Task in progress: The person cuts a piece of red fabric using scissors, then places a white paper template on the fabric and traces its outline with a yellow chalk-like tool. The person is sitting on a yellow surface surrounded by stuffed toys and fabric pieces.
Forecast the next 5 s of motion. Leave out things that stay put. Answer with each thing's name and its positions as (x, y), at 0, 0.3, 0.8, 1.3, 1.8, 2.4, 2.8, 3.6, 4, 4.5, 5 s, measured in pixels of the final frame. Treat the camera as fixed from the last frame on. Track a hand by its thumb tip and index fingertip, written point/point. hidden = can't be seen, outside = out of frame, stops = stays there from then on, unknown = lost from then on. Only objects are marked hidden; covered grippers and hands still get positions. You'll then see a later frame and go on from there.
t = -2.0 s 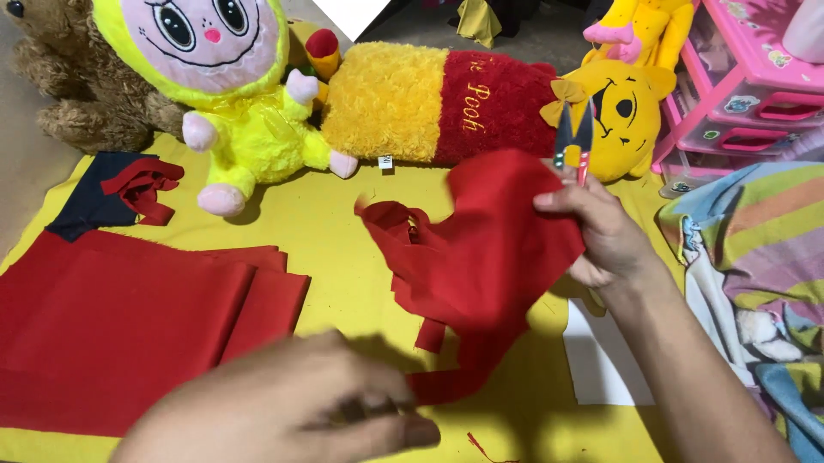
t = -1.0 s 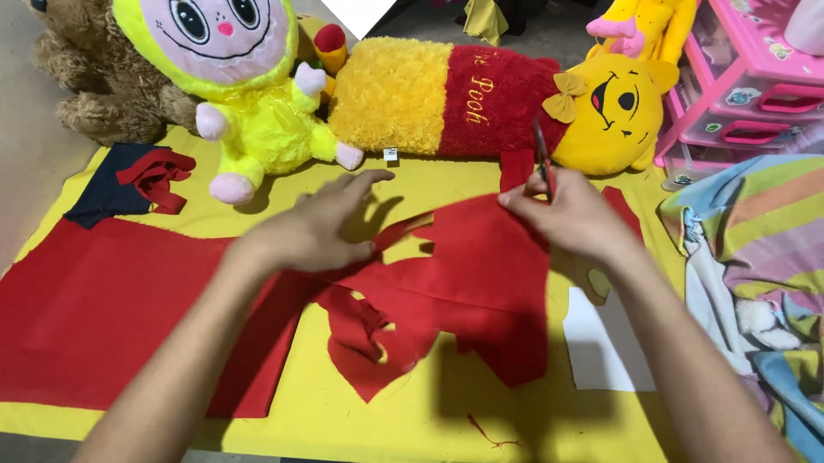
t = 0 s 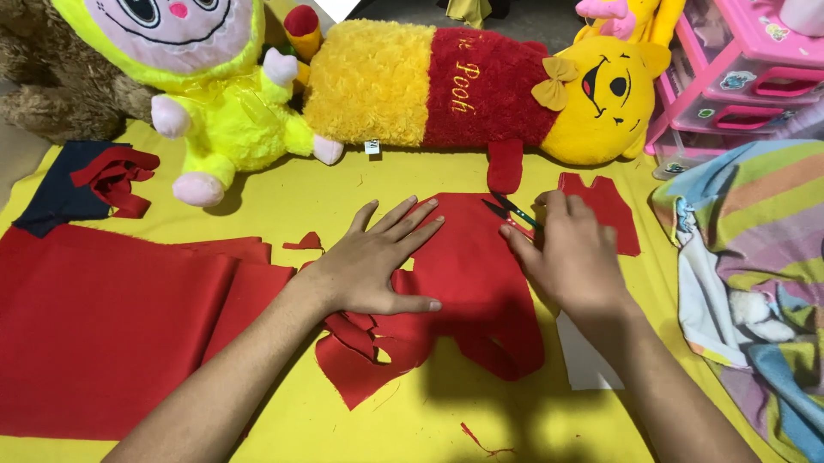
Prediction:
cut-up red fabric scrap: (444, 289) (444, 289) (444, 289) (444, 289) (444, 289) (444, 289) (420, 284) (419, 287) (420, 287) (421, 294) (421, 294)
white paper vest template: (592, 350) (592, 350) (615, 346) (488, 238) (471, 271) (471, 284) (471, 284) (471, 284) (471, 284) (473, 287) (471, 291)
left hand: (441, 310)/(445, 223) (453, 261)/(458, 240) (578, 334)/(562, 290) (422, 180)/(441, 158) (435, 301)/(461, 253) (442, 301)/(458, 214) (416, 233)/(401, 227) (422, 215)/(402, 196) (352, 216)/(390, 158) (451, 322)/(467, 285) (450, 333)/(465, 290)
right hand: (504, 230)/(541, 207) (579, 295)/(598, 270) (608, 315)/(612, 286) (516, 218)/(517, 194) (485, 255)/(480, 212) (480, 311)/(476, 285) (481, 311)/(477, 286) (480, 313)/(477, 285) (482, 313)/(479, 285) (480, 318)/(475, 284) (497, 303)/(477, 290)

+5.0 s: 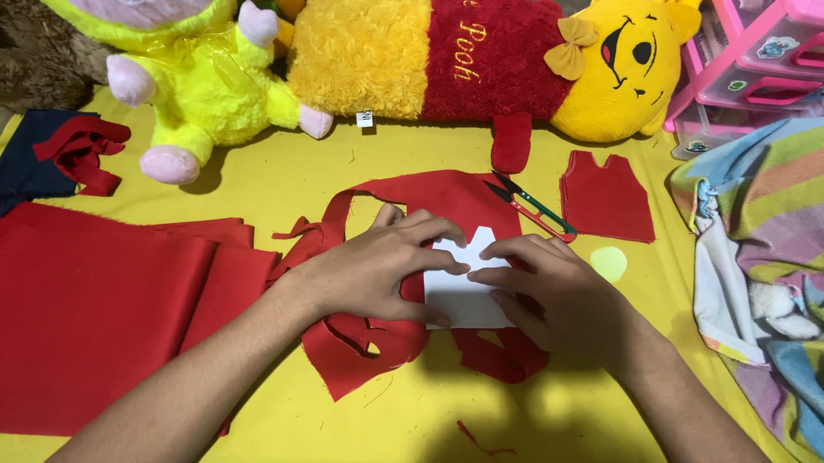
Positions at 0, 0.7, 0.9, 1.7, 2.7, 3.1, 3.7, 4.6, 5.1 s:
left hand: (446, 329)/(463, 281) (406, 309)/(404, 248) (429, 309)/(449, 259) (438, 321)/(474, 293) (416, 314)/(434, 242) (396, 287)/(375, 262) (374, 265)/(328, 269) (411, 373)/(455, 229) (414, 371)/(454, 231)
right hand: (498, 296)/(476, 281) (480, 326)/(474, 280) (481, 327)/(473, 279) (573, 307)/(580, 308) (419, 397)/(412, 361) (424, 354)/(412, 358) (430, 347)/(426, 322) (471, 328)/(447, 298) (472, 328)/(448, 298)

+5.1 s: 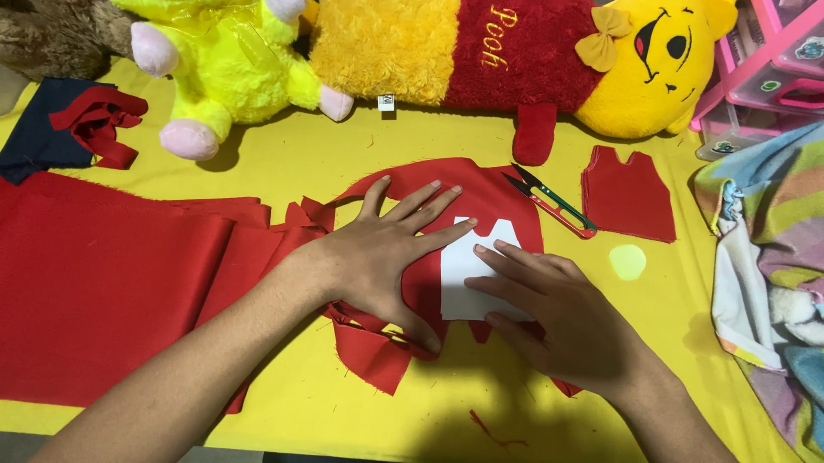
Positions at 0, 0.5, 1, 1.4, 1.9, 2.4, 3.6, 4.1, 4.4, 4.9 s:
yellow tailor's chalk: (627, 262) (627, 262) (627, 262) (627, 262) (620, 255) (614, 255) (454, 317) (529, 320) (551, 317) (562, 253)
left hand: (431, 358)/(476, 220) (456, 301)/(491, 234) (406, 289)/(504, 244) (424, 287)/(505, 276) (440, 298)/(498, 280) (451, 308)/(496, 283) (438, 298)/(498, 282) (432, 295)/(499, 280) (437, 298)/(500, 280) (443, 299)/(499, 282)
right hand: (491, 318)/(468, 288) (509, 316)/(488, 264) (520, 310)/(499, 277) (535, 295)/(531, 264) (617, 272)/(640, 262) (632, 260)/(626, 251) (472, 314)/(474, 334) (554, 331)/(539, 322) (567, 326)/(556, 304) (563, 250)/(561, 258)

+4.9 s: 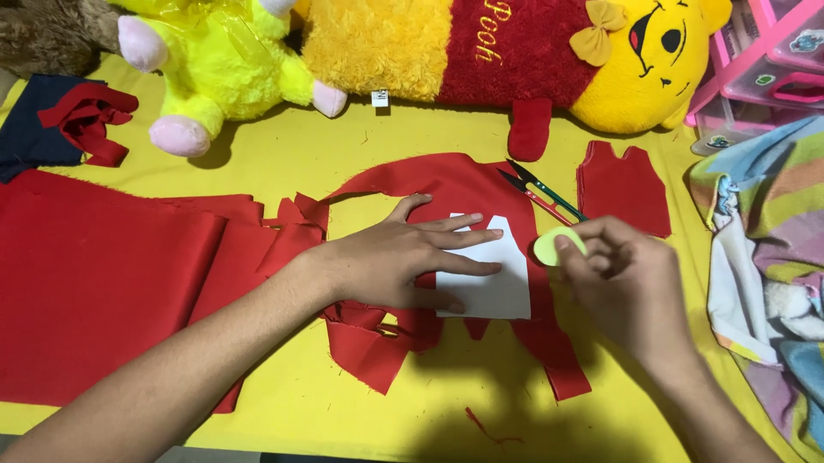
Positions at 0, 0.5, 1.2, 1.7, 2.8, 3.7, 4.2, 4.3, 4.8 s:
yellow tailor's chalk: (558, 247) (529, 217) (528, 231) (564, 253) (575, 280) (502, 204) (497, 205) (499, 206) (538, 193)
left hand: (439, 295)/(495, 277) (449, 304)/(496, 278) (446, 306)/(490, 279) (441, 303)/(490, 280) (428, 291)/(494, 278) (452, 303)/(488, 280) (454, 303)/(483, 281) (450, 301)/(486, 280) (447, 298)/(492, 278)
right hand: (558, 245)/(557, 252) (527, 214)/(537, 217) (528, 233)/(532, 229) (566, 249)/(578, 253) (578, 280)/(584, 275) (512, 206)/(501, 191) (503, 209)/(493, 190) (508, 210)/(497, 189) (553, 189)/(538, 180)

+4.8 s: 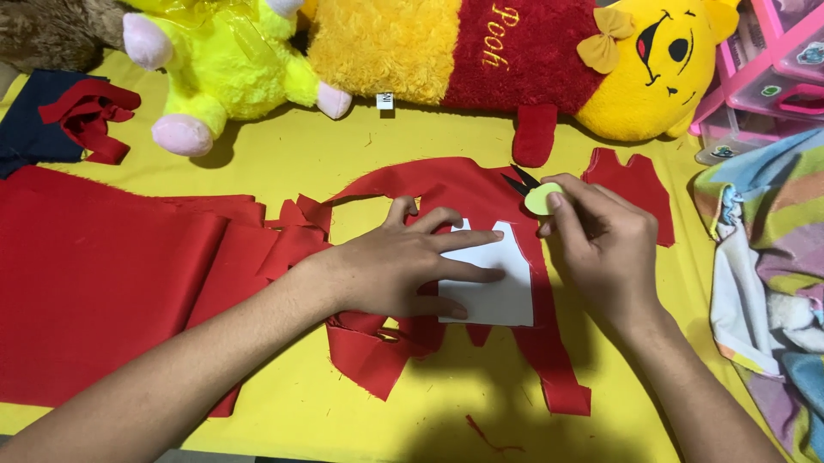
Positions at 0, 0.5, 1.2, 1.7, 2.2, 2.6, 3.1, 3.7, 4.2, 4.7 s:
yellow tailor's chalk: (543, 199) (500, 210) (497, 215) (492, 225) (484, 229) (538, 177) (489, 212) (482, 209) (475, 227) (478, 223)
left hand: (449, 303)/(494, 284) (465, 317)/(495, 280) (465, 313)/(501, 268) (466, 313)/(497, 259) (466, 314)/(496, 246) (467, 312)/(504, 277) (467, 311)/(509, 275) (466, 313)/(508, 270) (467, 312)/(499, 247) (468, 311)/(506, 255)
right hand: (558, 195)/(543, 186) (522, 216)/(497, 196) (515, 223)/(492, 212) (519, 237)/(484, 220) (495, 236)/(476, 225) (552, 171)/(534, 159) (485, 206)/(484, 196) (481, 200)/(485, 203) (483, 227)/(470, 219) (489, 221)/(476, 217)

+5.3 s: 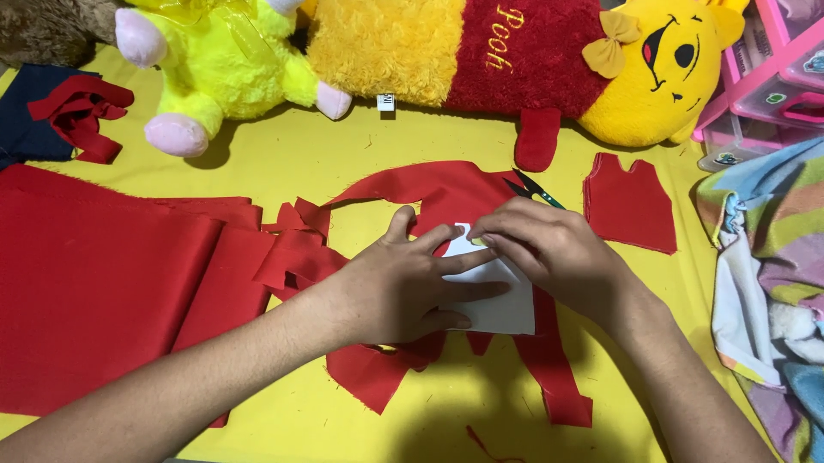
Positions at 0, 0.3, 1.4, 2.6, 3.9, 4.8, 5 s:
yellow tailor's chalk: (479, 240) (491, 198) (458, 208) (490, 205) (468, 209) stops
left hand: (466, 320)/(510, 277) (466, 320)/(510, 288) (472, 314)/(493, 274) (456, 271)/(448, 266) (458, 285)/(467, 200) stops
right hand: (490, 240)/(475, 234) (495, 193)/(485, 184) (469, 205)/(455, 196) (506, 199)/(491, 184) (473, 213)/(469, 195) stops

